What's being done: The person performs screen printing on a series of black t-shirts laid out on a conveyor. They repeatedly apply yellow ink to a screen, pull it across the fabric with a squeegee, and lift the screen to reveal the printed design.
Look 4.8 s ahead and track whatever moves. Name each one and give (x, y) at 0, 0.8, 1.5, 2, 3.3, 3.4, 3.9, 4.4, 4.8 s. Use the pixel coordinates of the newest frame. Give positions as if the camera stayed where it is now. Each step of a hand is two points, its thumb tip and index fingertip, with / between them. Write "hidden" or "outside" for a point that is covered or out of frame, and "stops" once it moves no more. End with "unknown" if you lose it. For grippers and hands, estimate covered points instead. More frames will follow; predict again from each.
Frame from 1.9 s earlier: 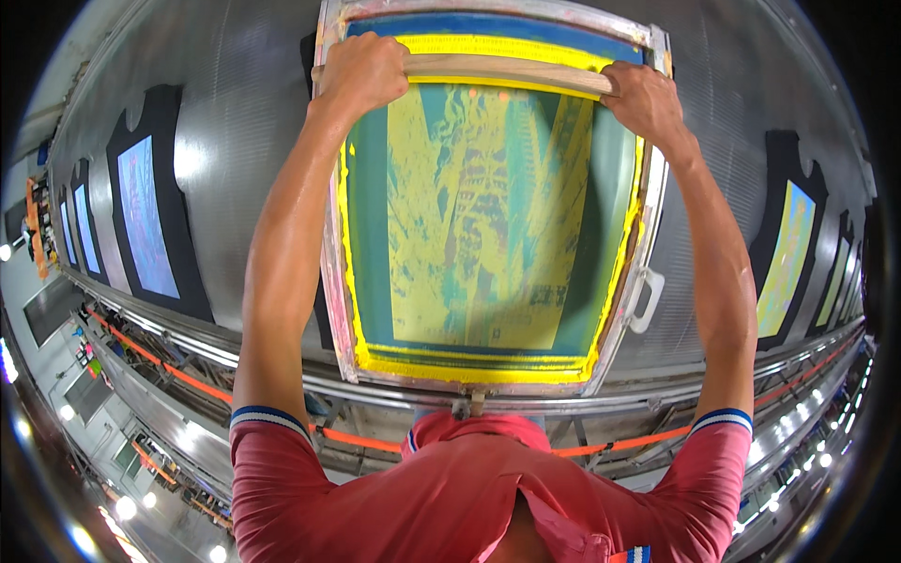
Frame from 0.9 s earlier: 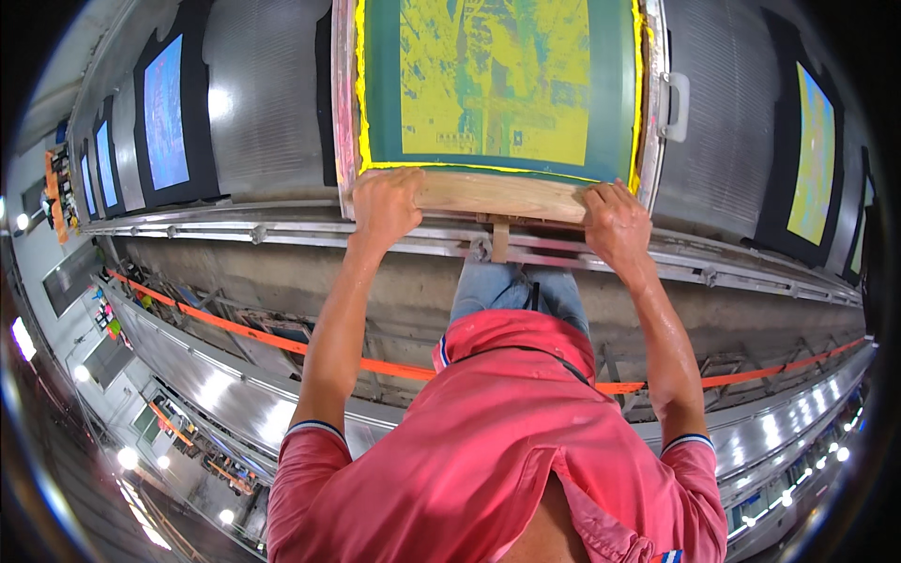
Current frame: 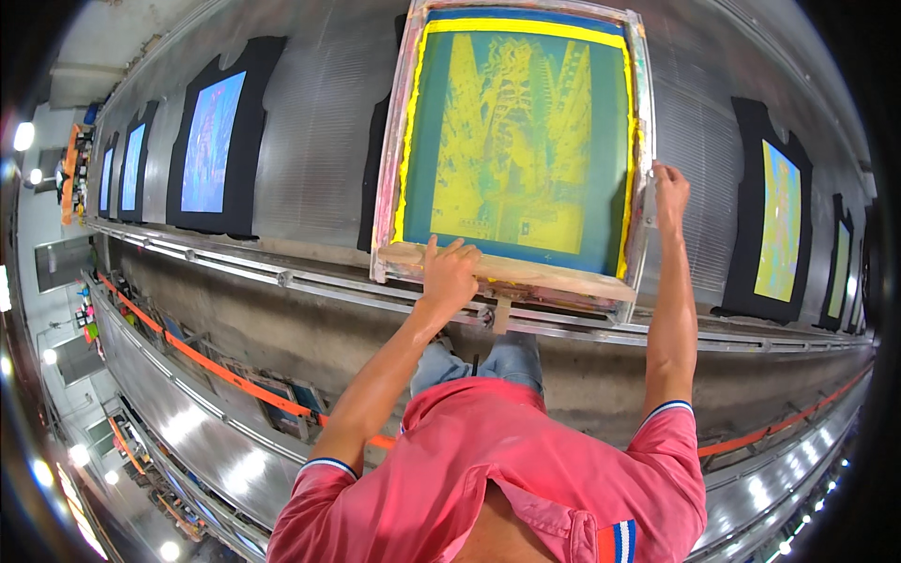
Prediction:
screen printing frame with green mesh: (518, 144) (462, 123) (395, 119) (397, 120) (397, 128) (394, 125) stops
wooden squeegee: (510, 272) (426, 265) (372, 262) (373, 256) (374, 235) (370, 223) (397, 23) (392, 22) (379, 81)
left hand: (467, 273)/(476, 256) (384, 261)/(390, 252) (321, 257)/(329, 248) (334, 255)/(337, 247) (348, 239)/(352, 228) (341, 220)/(348, 209) (344, 32)/(345, 22) (330, 26)/(342, 22) (316, 87)/(330, 81)
right hand: (657, 164)/(657, 167) (604, 152)/(615, 155) (524, 148)/(521, 148) (525, 146)/(524, 147) (532, 148)/(534, 150) (520, 136)/(528, 134) (473, 22)/(473, 21) (473, 24)/(466, 14) (462, 83)/(459, 79)

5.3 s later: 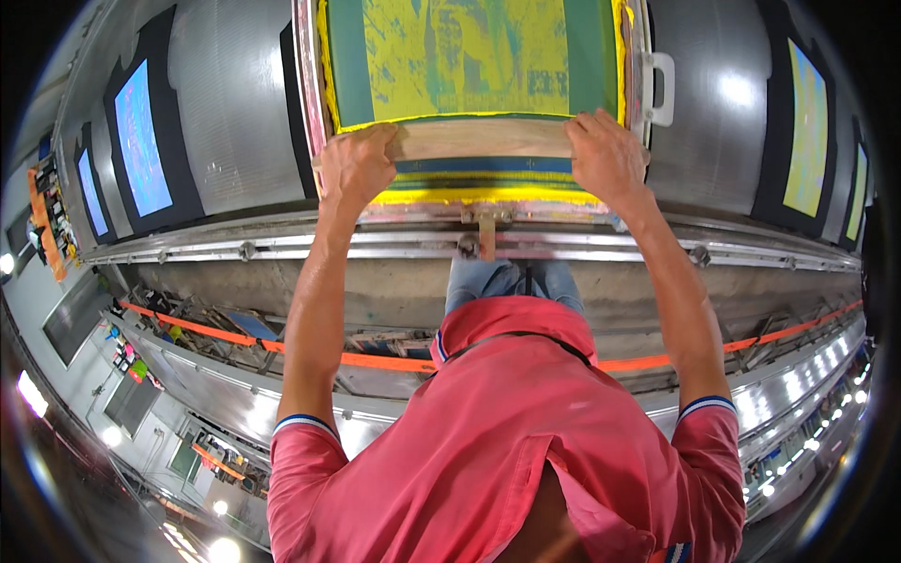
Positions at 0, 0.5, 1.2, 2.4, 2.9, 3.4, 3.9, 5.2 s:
screen printing frame with green mesh: (467, 28) (467, 28) (468, 19) (202, 101) (206, 102) (202, 101) (180, 106) (182, 110)
wooden squeegee: (479, 138) (480, 175) (475, 198) (207, 212) (203, 208) (204, 201) (197, 215) (195, 219)
left hand: (381, 146)/(395, 129) (409, 185)/(403, 166) (440, 195)/(441, 188) (186, 222)/(185, 212) (186, 217)/(187, 205) (183, 214)/(186, 199) (171, 224)/(168, 220) (169, 228)/(161, 220)
right hand: (582, 142)/(579, 138) (598, 101)/(620, 71) (675, 39)/(677, 43) (243, 90)/(254, 85) (252, 83)/(260, 77) (239, 91)/(245, 85) (210, 114)/(216, 103) (207, 124)/(216, 104)

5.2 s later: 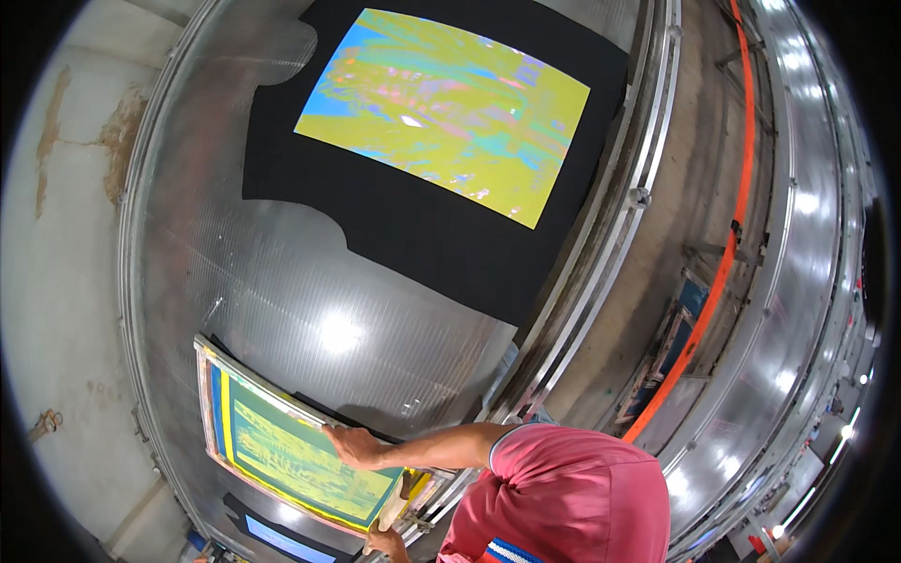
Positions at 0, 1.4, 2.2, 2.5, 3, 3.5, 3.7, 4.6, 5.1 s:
screen printing frame with green mesh: (303, 450) (308, 428) (314, 436) stops
wooden squeegee: (394, 502) (387, 472) (308, 473) (254, 445) (226, 419) (257, 442) (289, 460) (394, 495) (398, 507)
left hand: (381, 524)/(369, 525) (372, 494)/(370, 489) (302, 490)/(300, 483) (258, 471)/(252, 467) (227, 450)/(224, 441) (258, 471)/(254, 459) (286, 487)/(281, 475) (387, 516)/(373, 512) (397, 514)/(390, 510)
right hand: (336, 445)/(327, 428) (333, 400)/(327, 389) (323, 448)/(310, 438) (256, 408)/(256, 404) (224, 377)/(220, 371) (258, 402)/(254, 398) (294, 424)/(290, 421) (369, 463)/(355, 440) (326, 380)/(329, 368)

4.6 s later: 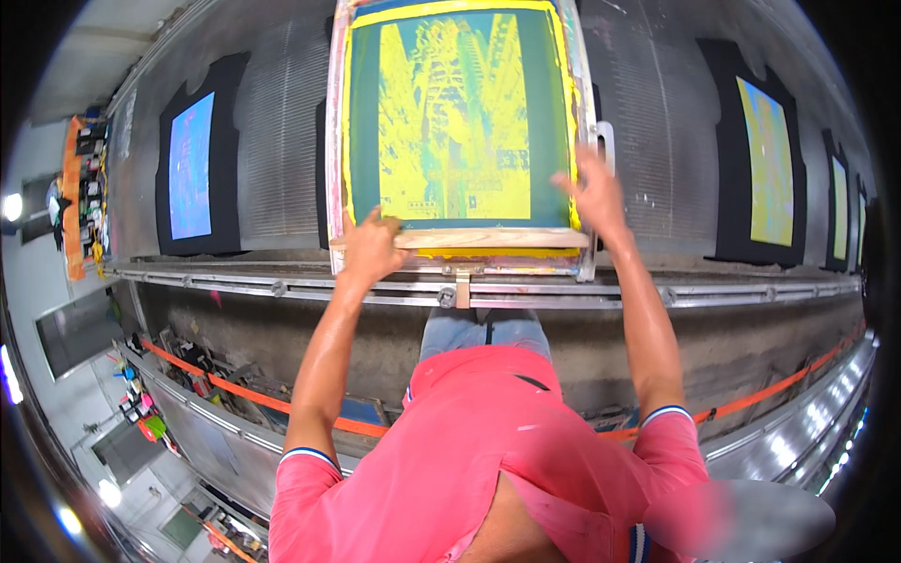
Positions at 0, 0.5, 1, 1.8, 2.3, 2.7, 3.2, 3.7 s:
screen printing frame with green mesh: (458, 120) (465, 119) (388, 112) (247, 143) (256, 148) (255, 149) stops
wooden squeegee: (462, 241) (465, 252) (368, 257) (228, 245) (233, 244) (245, 230) (217, 157) (228, 71)
left hand: (410, 250)/(404, 229) (438, 260)/(443, 246) (354, 262)/(356, 258) (209, 249)/(212, 239) (213, 248)/(222, 237) (221, 227)/(224, 223) (210, 158)/(214, 153) (199, 87)/(204, 82)
right hand: (563, 184)/(577, 161) (621, 119)/(619, 120) (601, 109)/(600, 111) (288, 132)/(297, 134) (301, 130)/(312, 129) (296, 131)/(306, 133) (241, 140)/(249, 136) (265, 50)/(267, 42)

